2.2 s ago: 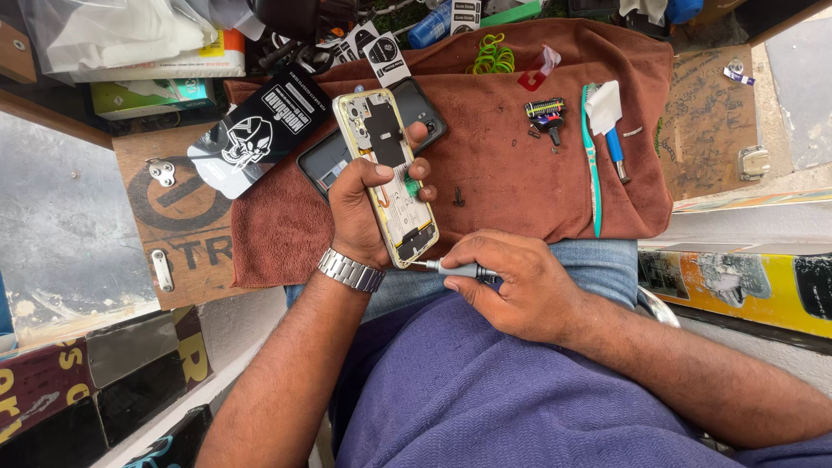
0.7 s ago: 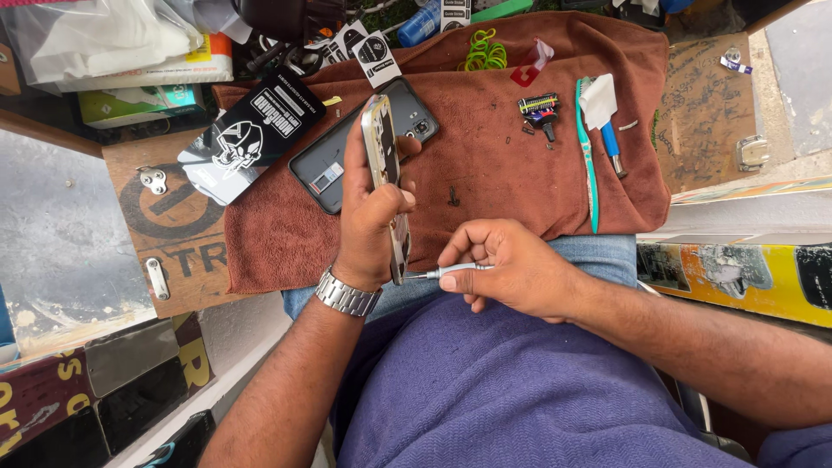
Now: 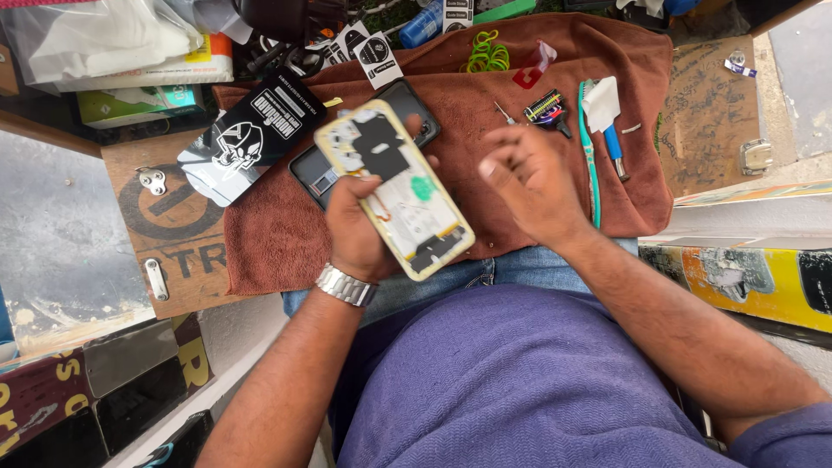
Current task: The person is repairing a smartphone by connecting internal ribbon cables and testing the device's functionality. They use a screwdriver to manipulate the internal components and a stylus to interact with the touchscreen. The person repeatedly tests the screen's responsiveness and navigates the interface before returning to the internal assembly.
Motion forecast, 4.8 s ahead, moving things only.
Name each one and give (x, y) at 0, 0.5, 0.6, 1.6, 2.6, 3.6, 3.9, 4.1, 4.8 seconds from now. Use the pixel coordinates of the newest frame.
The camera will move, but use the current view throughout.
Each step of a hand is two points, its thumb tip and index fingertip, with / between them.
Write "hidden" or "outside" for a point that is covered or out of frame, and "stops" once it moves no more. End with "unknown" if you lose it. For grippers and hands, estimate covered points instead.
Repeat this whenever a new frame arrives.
smartphone with open back: (395, 190) (483, 171) (484, 170) (483, 174) (466, 180) (472, 176) (467, 183) (468, 188) (410, 167)
dark gray phone back cover: (358, 147) (358, 147) (358, 147) (368, 150) (373, 165) stops
small SIM card tray: (324, 182) (324, 182) (328, 173) (342, 175) (439, 181) (546, 171) (558, 161) (553, 159) (478, 189)
left hand: (371, 185)/(391, 127) (327, 154)/(319, 153) (331, 168)/(313, 164) (348, 181)/(329, 180) (434, 179)/(437, 171) (509, 203)/(468, 156) (508, 188)/(473, 141) (498, 198)/(471, 136) (395, 145)/(389, 118)
right hand: (481, 163)/(483, 137) (499, 191)/(492, 173) (501, 195)/(495, 173) (495, 206)/(501, 169) (479, 195)/(474, 175) (547, 158)/(546, 162) (564, 162)/(560, 155) (559, 160)/(556, 157) (472, 191)/(480, 181)

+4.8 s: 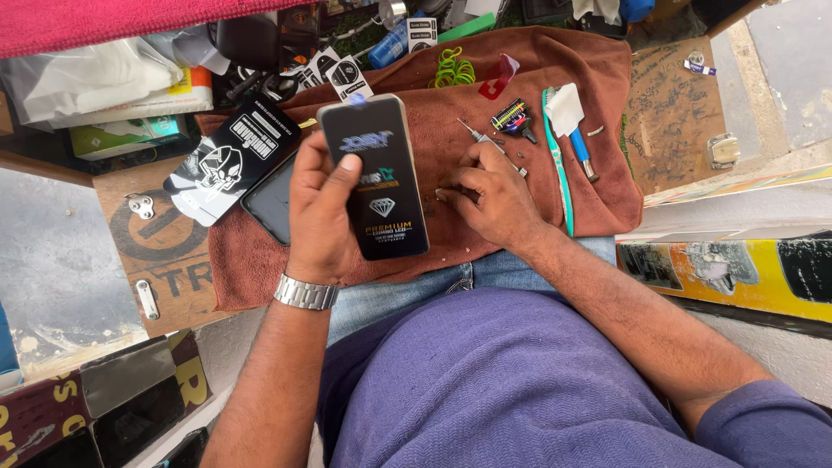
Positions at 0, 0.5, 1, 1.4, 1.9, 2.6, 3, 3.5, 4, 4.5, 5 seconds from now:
left hand: (354, 159)/(348, 132) (385, 170)/(349, 127) (352, 167)/(345, 131) (299, 161)/(395, 126) (312, 160)/(397, 130) (294, 157)/(386, 124) (301, 161)/(389, 129) (298, 158)/(387, 125) (307, 160)/(393, 132) stops
right hand: (441, 198)/(448, 187) (443, 214)/(430, 191) (434, 262)/(423, 173) (427, 229)/(413, 159) (426, 211)/(438, 128) (408, 284)/(392, 233) (407, 287)/(405, 245) (421, 249)/(423, 221) (403, 288)/(387, 240) (411, 274)/(405, 242) (411, 277)/(405, 244)

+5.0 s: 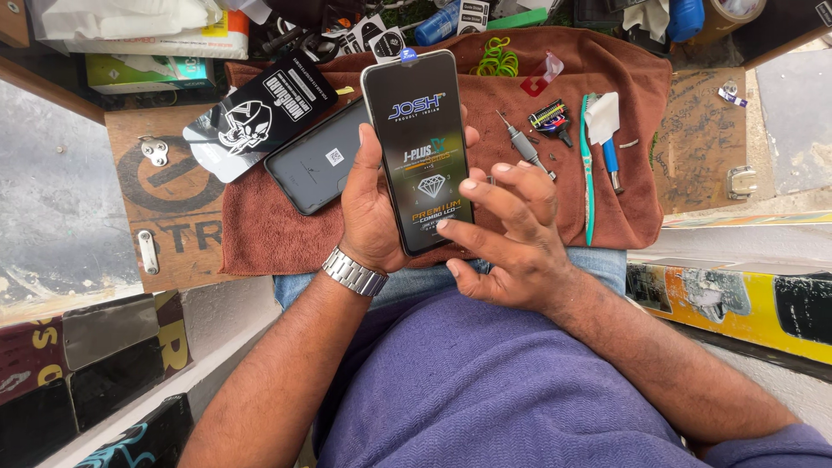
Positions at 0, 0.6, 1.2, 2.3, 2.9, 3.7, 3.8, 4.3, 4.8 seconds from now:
smartphone with open back: (419, 152) (439, 167) (415, 154) (428, 178) (428, 178) (419, 159) (420, 160) (454, 189) (383, 145)
left hand: (357, 128)/(451, 114) (380, 139)/(466, 133) (351, 127)/(447, 111) (352, 146)/(448, 134) (349, 142)/(449, 134) (346, 134)/(454, 116) (349, 135)/(455, 119) (399, 160)/(479, 160) (311, 126)/(414, 112)
right hand: (444, 266)/(443, 231) (436, 265)/(437, 210) (464, 229)/(458, 222) (465, 249)/(495, 220) (466, 247)/(480, 227) (464, 243)/(474, 208) (465, 242)/(475, 207) (455, 223)/(492, 160) (483, 192)/(483, 177)

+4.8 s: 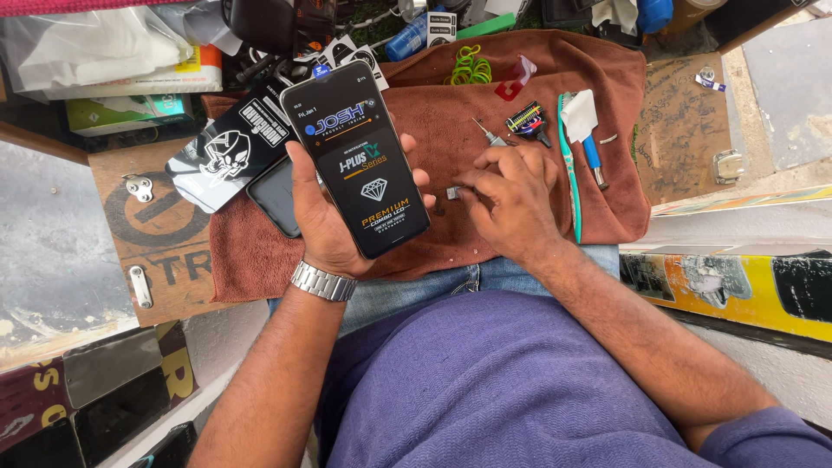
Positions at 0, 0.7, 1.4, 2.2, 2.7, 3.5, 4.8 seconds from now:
smartphone with open back: (356, 160) (396, 177) (457, 235) (458, 247) (445, 235) (414, 204) (420, 210)
small SIM card tray: (455, 192) (459, 200) (523, 149) (513, 192) hidden hidden hidden
left hand: (283, 148)/(384, 126) (334, 148)/(418, 144) (433, 210)/(480, 220) (448, 227)/(479, 246) (422, 202)/(472, 227) (376, 160)/(449, 178) (383, 161)/(449, 187)
right hand: (463, 196)/(461, 182) (459, 205)/(457, 195) (532, 148)/(533, 138) (507, 215)/(497, 186) (476, 211)/(479, 181) (405, 44)/outside (421, 159)/(417, 136)

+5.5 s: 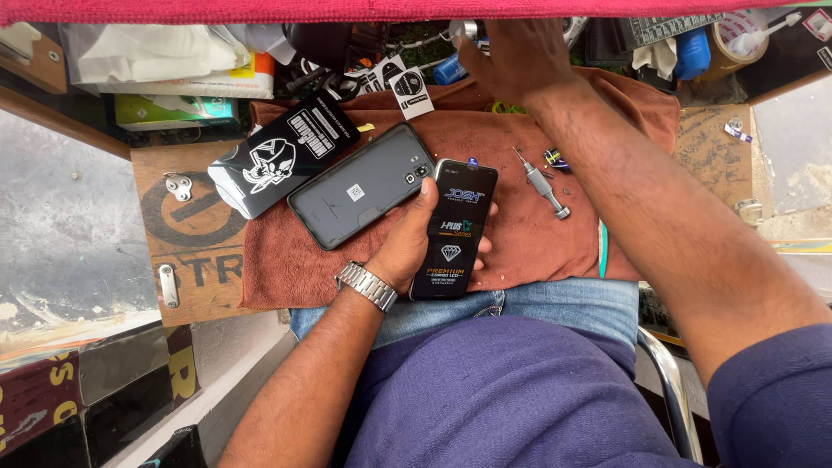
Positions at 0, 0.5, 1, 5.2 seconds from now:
right hand: (459, 44)/(469, 2) (457, 46)/(468, 19) (470, 43)/(475, 20) unknown

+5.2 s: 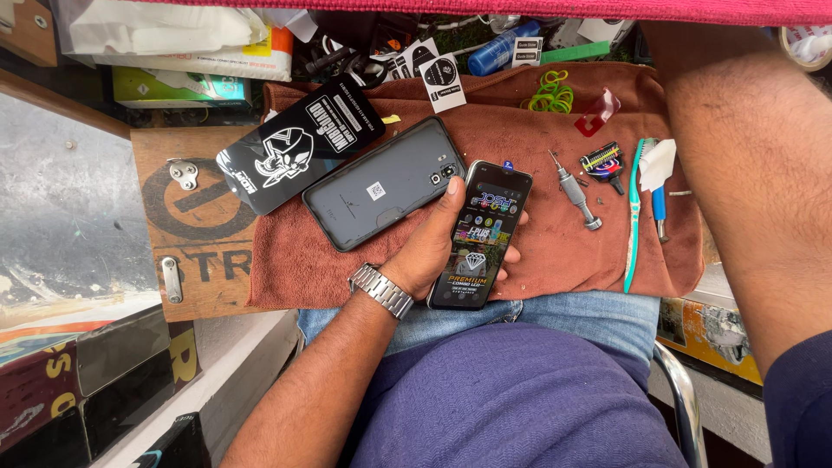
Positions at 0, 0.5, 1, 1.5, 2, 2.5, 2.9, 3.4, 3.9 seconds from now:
smartphone with open back: (480, 235) (480, 235) (475, 237) (457, 222) (534, 238) (532, 227) (529, 227) (524, 226) (520, 222)
left hand: (453, 180)/(519, 214) (451, 180)/(514, 202) (444, 177)/(512, 211) (400, 163)/(487, 168) (474, 165)/(585, 192) (462, 159)/(581, 170) (466, 158)/(572, 165) (460, 161)/(563, 170) (459, 159)/(558, 166)

